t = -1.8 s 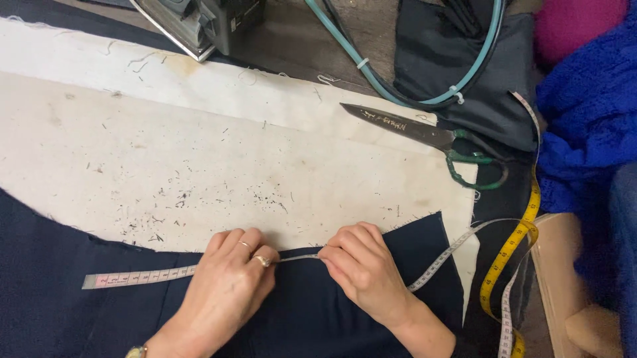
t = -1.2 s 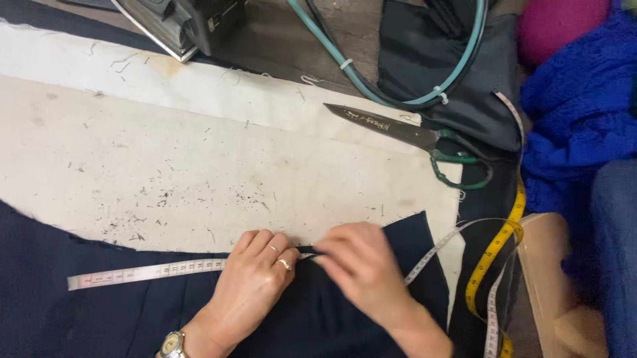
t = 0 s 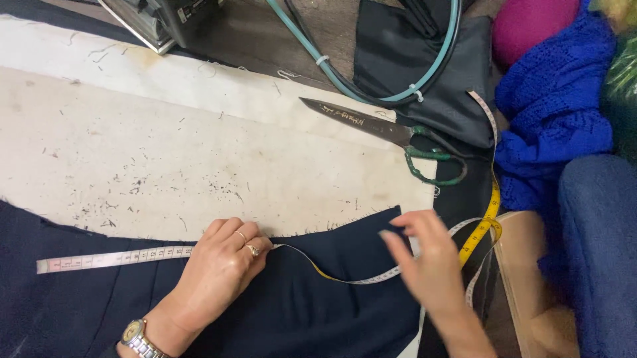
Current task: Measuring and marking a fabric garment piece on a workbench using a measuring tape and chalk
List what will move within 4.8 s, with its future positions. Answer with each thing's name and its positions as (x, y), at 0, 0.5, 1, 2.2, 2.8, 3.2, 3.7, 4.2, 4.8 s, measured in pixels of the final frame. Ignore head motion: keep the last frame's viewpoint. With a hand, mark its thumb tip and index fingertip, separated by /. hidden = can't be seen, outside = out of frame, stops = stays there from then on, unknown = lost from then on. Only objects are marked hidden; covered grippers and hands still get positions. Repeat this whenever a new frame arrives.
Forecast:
white and yellow measuring tape: (333, 278) (301, 247) (292, 244) (290, 242) (292, 241) (297, 241) (304, 241) (319, 239) (320, 237)
left hand: (268, 245)/(264, 246) (269, 249)/(266, 246) (268, 248)/(266, 246) (269, 248)/(265, 247) (268, 244)/(265, 244) (283, 248)/(279, 243) (297, 237)/(295, 241) stops
right hand: (382, 238)/(391, 229) (316, 247)/(316, 247) (305, 242)/(307, 242) (306, 239)/(306, 239) (308, 238)/(308, 241) (309, 237)/(309, 239) (310, 239)/(310, 238) (341, 236)/(341, 236) (341, 232)/(341, 232)

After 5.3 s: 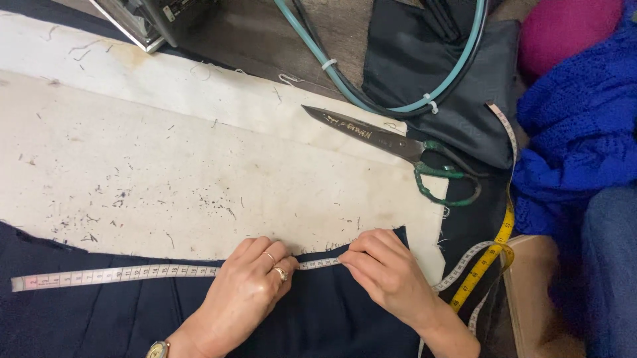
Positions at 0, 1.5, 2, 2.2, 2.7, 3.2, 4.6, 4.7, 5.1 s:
white and yellow measuring tape: (320, 263) (356, 257) (365, 248) (366, 247) (368, 247) (336, 281) hidden outside outside
left hand: (296, 267)/(294, 263) (327, 286)/(327, 255) (327, 285)/(328, 256) (326, 284)/(328, 254) (324, 281)/(330, 254) (273, 320)/(285, 298) unknown
right hand: (343, 260)/(342, 259) (387, 266)/(386, 252) (405, 236)/(408, 241) (404, 235)/(409, 242) (403, 235)/(412, 240) (389, 260)/(396, 263) unknown

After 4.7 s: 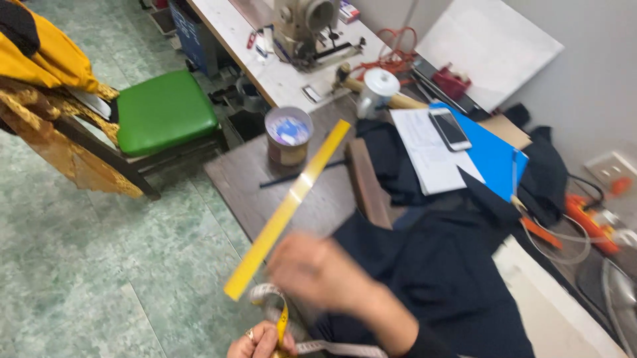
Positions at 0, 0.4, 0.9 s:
white and yellow measuring tape: (283, 323) (252, 290) (271, 280)
left hand: (270, 323)/(272, 343) (259, 276)/(258, 281) (234, 263)/(237, 265)
right hand: (278, 267)/(280, 265) (289, 141)/(293, 138) (290, 141)/(294, 136)

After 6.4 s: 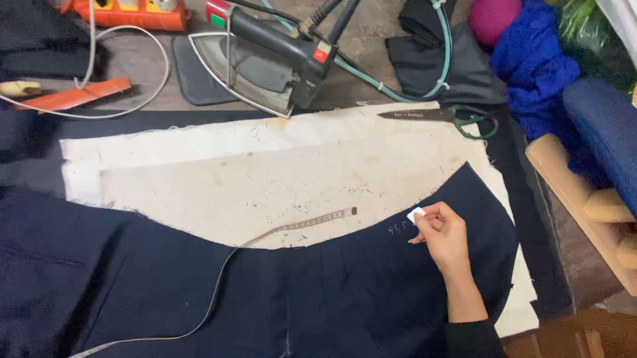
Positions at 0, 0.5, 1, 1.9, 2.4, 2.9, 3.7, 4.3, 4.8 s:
white and yellow measuring tape: hidden hidden outside (233, 323) (291, 336) (295, 306) (187, 327) (190, 319) (186, 324)
white tailor's chalk: (416, 215) (388, 187) stops
right hand: (416, 218)/(418, 215) (372, 196)/(377, 177) outside (389, 284)/(400, 291) (392, 245)/(391, 249) (440, 217)/(451, 225) (330, 311)/(334, 317) (301, 265)/(303, 270) (294, 262)/(303, 271)

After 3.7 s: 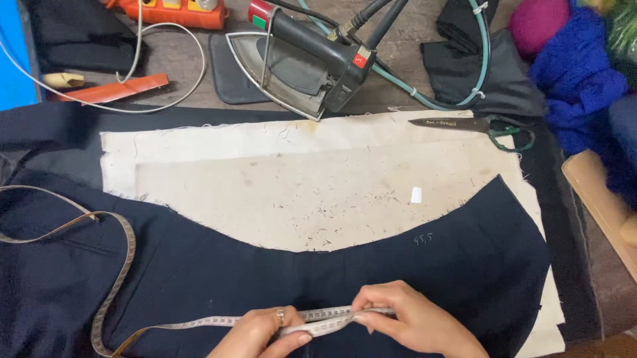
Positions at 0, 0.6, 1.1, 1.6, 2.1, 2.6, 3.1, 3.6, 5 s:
white and yellow measuring tape: (214, 321) (215, 313) (210, 317) (209, 319) (209, 319) (211, 315) (214, 313) (219, 312) (226, 304)
left hand: (309, 335)/(293, 341) (294, 278)/(294, 266) (292, 288)/(297, 262) (292, 289)/(296, 264) (287, 289)/(295, 262) (292, 294)/(297, 262) (305, 296)/(303, 264) (321, 295)/(319, 260) (322, 289)/(321, 257)
right hand: (354, 318)/(357, 324) (324, 268)/(325, 273) (316, 264)/(324, 274) (315, 263)/(325, 275) (315, 261)/(324, 273) (314, 262)/(323, 273) (325, 260)/(336, 273) (330, 261)/(340, 250) (334, 257)/(336, 254)

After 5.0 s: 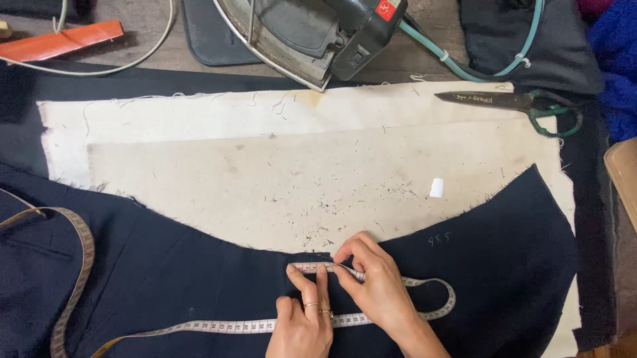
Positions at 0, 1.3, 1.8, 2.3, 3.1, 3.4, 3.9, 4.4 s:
white and yellow measuring tape: (206, 326) (209, 327) (207, 328) (206, 330) (199, 329) (194, 329) (185, 334) (173, 338)
left hand: (320, 305)/(320, 267) (312, 299)/(322, 265) (307, 303)/(320, 268) (299, 308)/(318, 272) (292, 295)/(297, 281) (290, 287)/(281, 268) (284, 289)/(277, 270) (261, 326)/(263, 316)
right hand: (336, 267)/(339, 265) (337, 266)/(336, 266) (335, 267)/(336, 266) (337, 269)/(336, 266) (329, 275)/(337, 263) (326, 279)/(331, 265) (330, 289)/(329, 273) (362, 266)/(357, 270)

